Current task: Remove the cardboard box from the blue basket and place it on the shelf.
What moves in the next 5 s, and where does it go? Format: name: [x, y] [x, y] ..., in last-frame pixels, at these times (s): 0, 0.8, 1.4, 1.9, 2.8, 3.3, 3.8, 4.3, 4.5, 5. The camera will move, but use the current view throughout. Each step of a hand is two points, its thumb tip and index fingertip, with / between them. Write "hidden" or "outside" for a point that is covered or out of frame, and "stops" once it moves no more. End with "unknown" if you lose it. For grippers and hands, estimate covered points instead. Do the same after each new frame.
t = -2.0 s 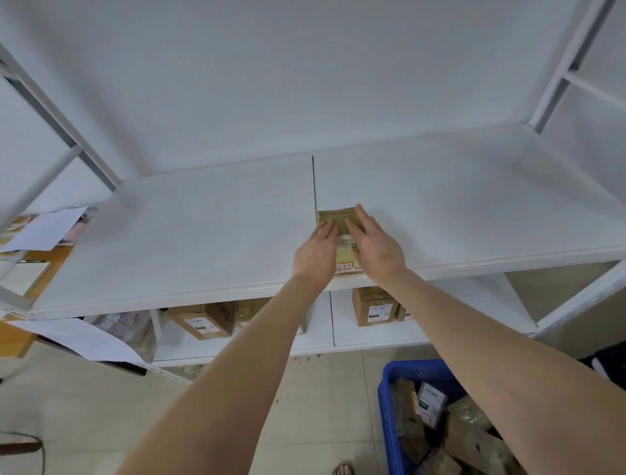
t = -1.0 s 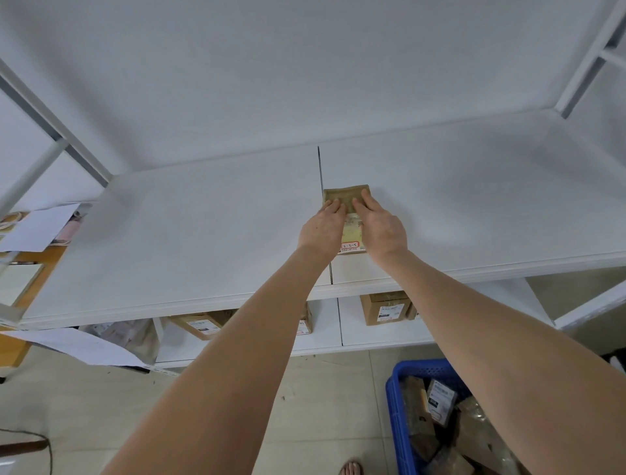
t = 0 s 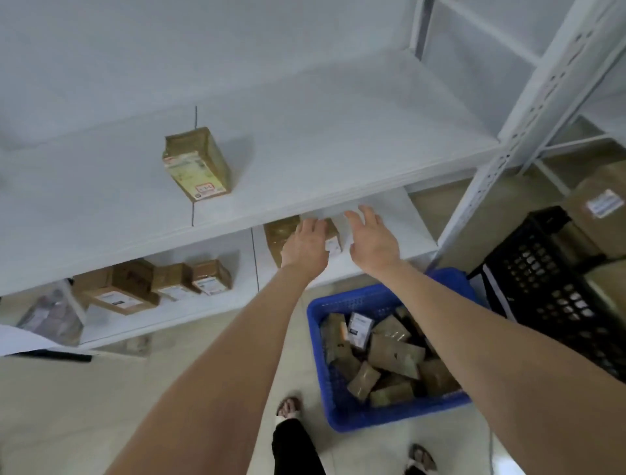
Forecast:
wide flat cardboard box with label at one end: [395, 356] [395, 356] [396, 360] [387, 314] [393, 250] [313, 255] [266, 241] [244, 260] [252, 265] [251, 273]
left hand: [319, 249]/[321, 221] [391, 328]/[387, 315] [387, 345]/[370, 342] [366, 291]/[355, 299] [339, 230]/[338, 199] [248, 245]/[199, 237] [208, 258]/[196, 262] [171, 273]/[173, 262] [174, 277]/[182, 265] [177, 287]/[188, 282]
right hand: [357, 243]/[348, 208] [412, 339]/[412, 322] [408, 343]/[417, 344] [407, 300]/[410, 314] [394, 204]/[412, 179] [347, 231]/[357, 228] [338, 228]/[330, 234] [324, 255]/[320, 254] [330, 263]/[325, 263] [288, 240]/[294, 241]

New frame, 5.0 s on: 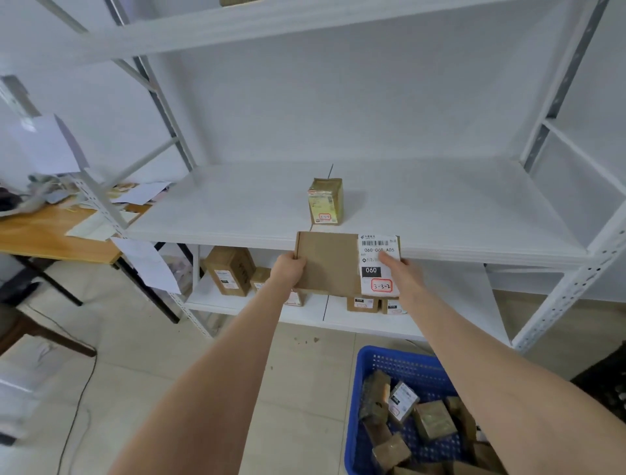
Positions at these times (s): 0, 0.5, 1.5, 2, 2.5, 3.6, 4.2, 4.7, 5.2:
wide flat cardboard box with label at one end: [347, 264] [274, 237] [220, 213] [222, 217] [220, 216] [231, 204] stops
left hand: [301, 258]/[306, 259] [237, 223]/[231, 228] [184, 191]/[182, 192] [184, 195]/[181, 189] [194, 212]/[199, 190] [206, 200]/[214, 178] [203, 205]/[212, 180] [244, 216]/[257, 199] [306, 302]/[325, 287]
right hand: [377, 254]/[379, 257] [290, 224]/[297, 220] [228, 211]/[236, 203] [222, 214]/[243, 199] [218, 212]/[213, 190] [228, 200]/[225, 180] [226, 205]/[227, 182] [262, 229]/[266, 202] [320, 322]/[337, 296]

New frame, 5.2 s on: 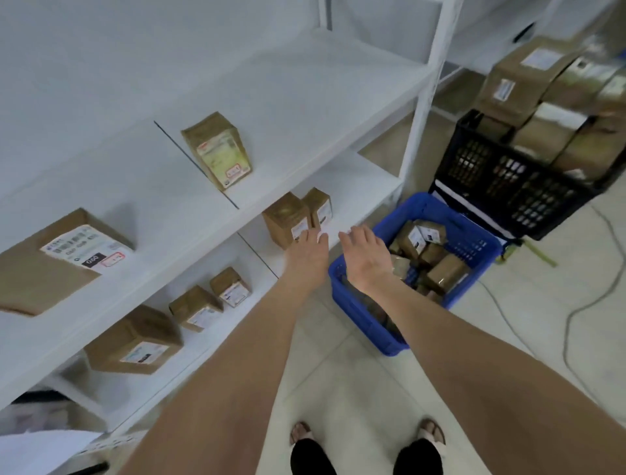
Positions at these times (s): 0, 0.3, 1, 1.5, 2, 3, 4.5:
narrow cardboard box with yellow-cornered white label: [447, 272] [447, 272] [448, 271] [448, 270] [432, 267] [442, 105] [470, 89]
left hand: [319, 260]/[321, 231] [412, 268]/[409, 246] [445, 234]/[438, 222] [437, 266]/[423, 268] [426, 252]/[417, 266] [438, 74]/[402, 111] [452, 54]/[399, 105]
right hand: [353, 262]/[343, 227] [439, 266]/[429, 236] [462, 239]/[452, 223] [451, 261]/[453, 246] [430, 253]/[438, 253] [458, 109]/[444, 113] [497, 103]/[464, 73]

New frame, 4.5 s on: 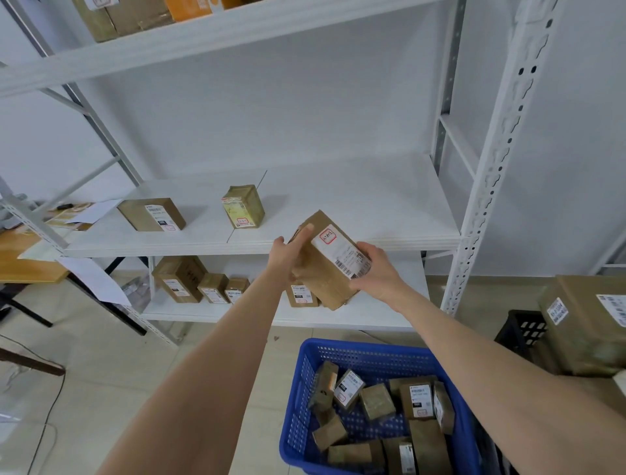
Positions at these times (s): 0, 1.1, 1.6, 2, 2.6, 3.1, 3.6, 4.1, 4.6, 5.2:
narrow cardboard box with yellow-cornered white label: [328, 260] [352, 263] [338, 252] [334, 247] [319, 256] [290, 270] [263, 288] [254, 304] [254, 293] [271, 292]
left hand: [310, 226]/[282, 238] [348, 264]/[339, 258] [328, 266]/[318, 259] [321, 265]/[315, 255] [308, 247]/[296, 241] [268, 264]/[272, 260] [239, 279]/[246, 276] [233, 295]/[240, 292] [237, 290]/[241, 281] [250, 299]/[253, 288]
right hand: [348, 285]/[353, 247] [357, 255]/[358, 255] [346, 275]/[347, 265] [343, 276]/[345, 260] [330, 287]/[334, 268] [291, 299]/[300, 280] [253, 313]/[266, 297] [245, 315]/[256, 307] [244, 305]/[252, 297] [264, 309]/[267, 302]

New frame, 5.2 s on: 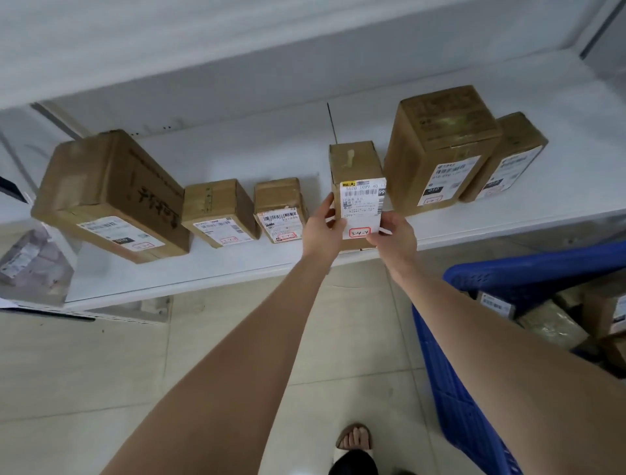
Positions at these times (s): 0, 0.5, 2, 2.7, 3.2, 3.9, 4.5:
narrow cardboard box with yellow-cornered white label: [358, 195] [359, 198] [350, 191] [339, 172] [332, 192] stops
left hand: [340, 221]/[332, 195] [340, 228]/[334, 203] [343, 225]/[348, 183] [332, 204]/[340, 165] [425, 221]/[437, 177] outside outside
right hand: [368, 235]/[374, 219] [364, 235]/[371, 226] [370, 213]/[359, 179] [362, 197]/[351, 157] [465, 225]/[461, 174] outside outside

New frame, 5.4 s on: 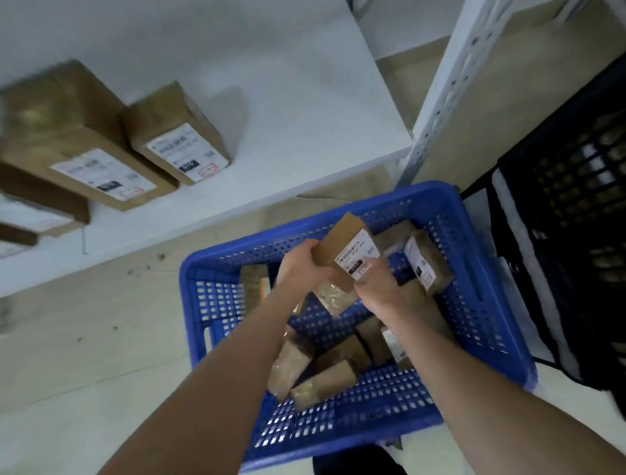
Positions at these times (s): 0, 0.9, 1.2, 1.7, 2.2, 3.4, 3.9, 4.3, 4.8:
tall flat cardboard box with 060 label: [346, 252] outside hidden hidden hidden hidden outside outside outside

